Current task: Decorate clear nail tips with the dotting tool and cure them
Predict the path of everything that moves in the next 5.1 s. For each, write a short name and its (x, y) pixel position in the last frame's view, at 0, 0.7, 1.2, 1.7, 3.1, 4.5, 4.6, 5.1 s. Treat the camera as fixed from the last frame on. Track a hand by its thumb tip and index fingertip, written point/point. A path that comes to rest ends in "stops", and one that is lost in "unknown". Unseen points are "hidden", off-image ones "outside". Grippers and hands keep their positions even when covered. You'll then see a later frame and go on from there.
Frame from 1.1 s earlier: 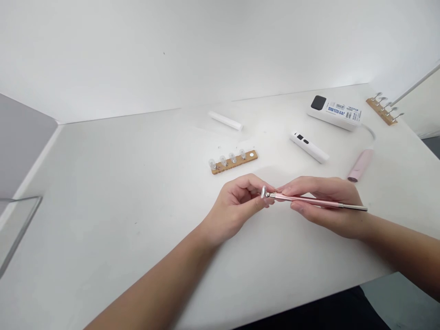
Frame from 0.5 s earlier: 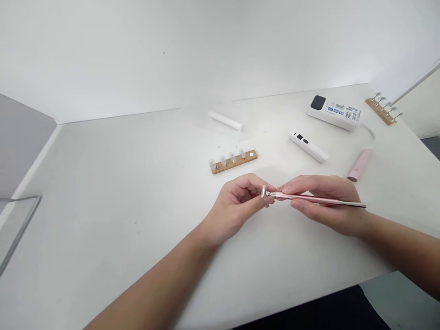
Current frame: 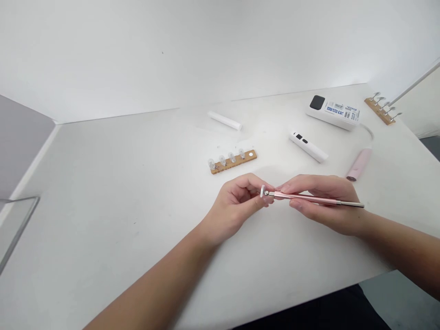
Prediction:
pink ball-tipped dotting tool: (314, 199) (315, 196) (323, 190) (340, 177) (320, 190) (316, 194) stops
clear nail tip on small metal stand: (263, 192) (263, 191) (257, 182) (247, 183) (264, 191) stops
left hand: (275, 196)/(272, 195) (274, 196)/(271, 198) (267, 185)/(265, 182) (265, 184)/(257, 184) (273, 193)/(269, 193) (274, 196)/(271, 196) stops
right hand: (290, 204)/(281, 199) (290, 201)/(283, 196) (297, 192)/(292, 188) (311, 176)/(312, 170) (292, 196)/(291, 184) (290, 202)/(285, 191) stops

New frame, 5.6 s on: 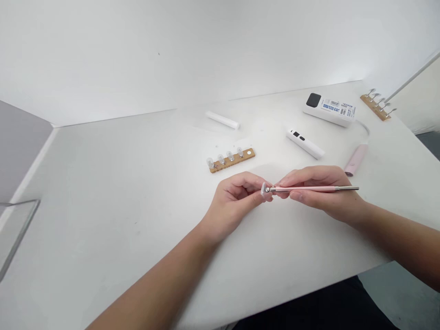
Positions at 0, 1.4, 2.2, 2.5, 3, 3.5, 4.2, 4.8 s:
pink ball-tipped dotting tool: (312, 189) (314, 187) (322, 184) (327, 182) (324, 184) stops
right hand: (286, 196)/(281, 189) (288, 195)/(284, 186) (294, 187)/(292, 182) (296, 185)/(296, 183) (294, 190)/(293, 189) (295, 194)/(291, 194) (294, 193)/(291, 192) (293, 192)/(291, 189)

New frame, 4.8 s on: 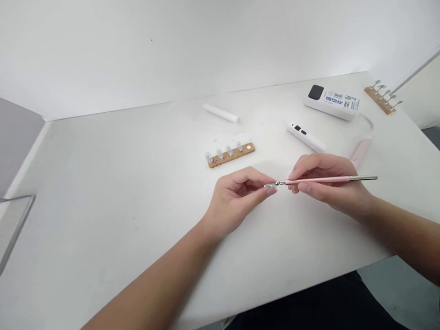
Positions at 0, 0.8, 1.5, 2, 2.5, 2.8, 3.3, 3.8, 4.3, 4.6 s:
pink ball-tipped dotting tool: (325, 180) (325, 181) (325, 180) (324, 181) (324, 183) (325, 182) (318, 171) (289, 158) (293, 168) (289, 170)
left hand: (280, 189)/(273, 188) (281, 189)/(274, 189) (282, 188)/(275, 187) (280, 187)/(275, 185) (280, 186)/(275, 185) (281, 188)/(275, 186) (280, 188)/(272, 186) (281, 189)/(274, 187) (276, 189)/(280, 182) (277, 192)/(281, 187)
right hand: (294, 187)/(293, 185) (295, 186)/(293, 183) (294, 187)/(292, 184) (293, 188)/(292, 186) (295, 193)/(294, 190) (296, 189)/(294, 187) (290, 169)/(288, 168) (295, 166)/(286, 152) (288, 172)/(283, 164) (288, 177)/(278, 171)

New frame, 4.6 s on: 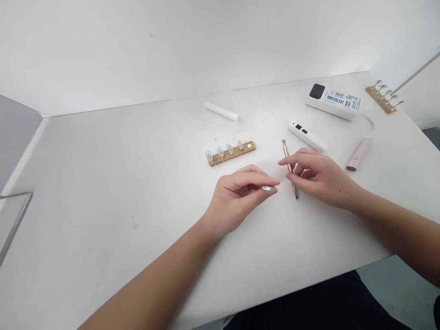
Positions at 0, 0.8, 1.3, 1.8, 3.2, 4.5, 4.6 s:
clear nail tip on small metal stand: (269, 189) (267, 182) (267, 181) (270, 180) (268, 175) (272, 184) (273, 185)
white handheld UV curing lamp: (307, 137) (307, 137) (307, 137) (310, 135) (340, 146) (344, 157) (341, 161)
left hand: (278, 191)/(282, 186) (276, 187)/(277, 183) (277, 187)/(276, 184) (275, 187)/(277, 182) (273, 185)/(269, 181) (273, 192)/(271, 191) (273, 192)/(272, 192)
right hand: (288, 176)/(279, 170) (292, 174)/(282, 167) (298, 163)/(287, 150) (311, 142)/(312, 141) (328, 140)/(318, 142) (310, 173)/(311, 172) (307, 180)/(308, 173)

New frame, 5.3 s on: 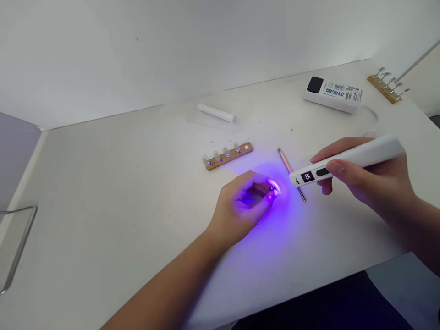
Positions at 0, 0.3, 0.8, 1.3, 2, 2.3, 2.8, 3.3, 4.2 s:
right hand: (319, 164)/(313, 168) (318, 169)/(314, 171) (321, 171)/(314, 171) (317, 174)/(314, 172) (319, 172)/(313, 173) (319, 172)/(313, 172) (320, 170)/(313, 172) stops

